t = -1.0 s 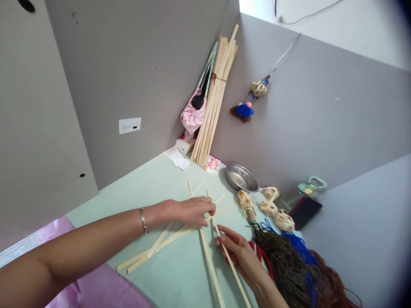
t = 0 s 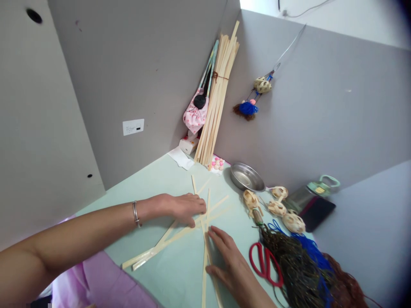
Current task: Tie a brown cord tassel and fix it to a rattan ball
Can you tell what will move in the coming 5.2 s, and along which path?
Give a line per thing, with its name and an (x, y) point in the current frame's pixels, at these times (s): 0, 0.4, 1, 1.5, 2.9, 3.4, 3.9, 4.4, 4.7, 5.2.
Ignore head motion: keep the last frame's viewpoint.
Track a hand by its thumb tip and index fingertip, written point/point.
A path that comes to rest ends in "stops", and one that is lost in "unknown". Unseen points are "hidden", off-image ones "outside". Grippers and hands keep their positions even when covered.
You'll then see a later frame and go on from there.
pale flat rattan strip: (182, 232) (183, 229) (183, 224) (186, 216) (179, 239) stops
pale flat rattan strip: (180, 216) (180, 216) (180, 216) (180, 216) (178, 216) (209, 206) (267, 226) (246, 228) (242, 220) (226, 213)
right hand: (214, 266)/(207, 233) (214, 261)/(206, 236) (206, 250)/(201, 228) (205, 249)/(201, 227) (207, 244)/(208, 218) (225, 215)/(218, 206) (260, 207)/(255, 199) (236, 214)/(230, 209) (231, 210)/(226, 208) (220, 212)/(215, 213)

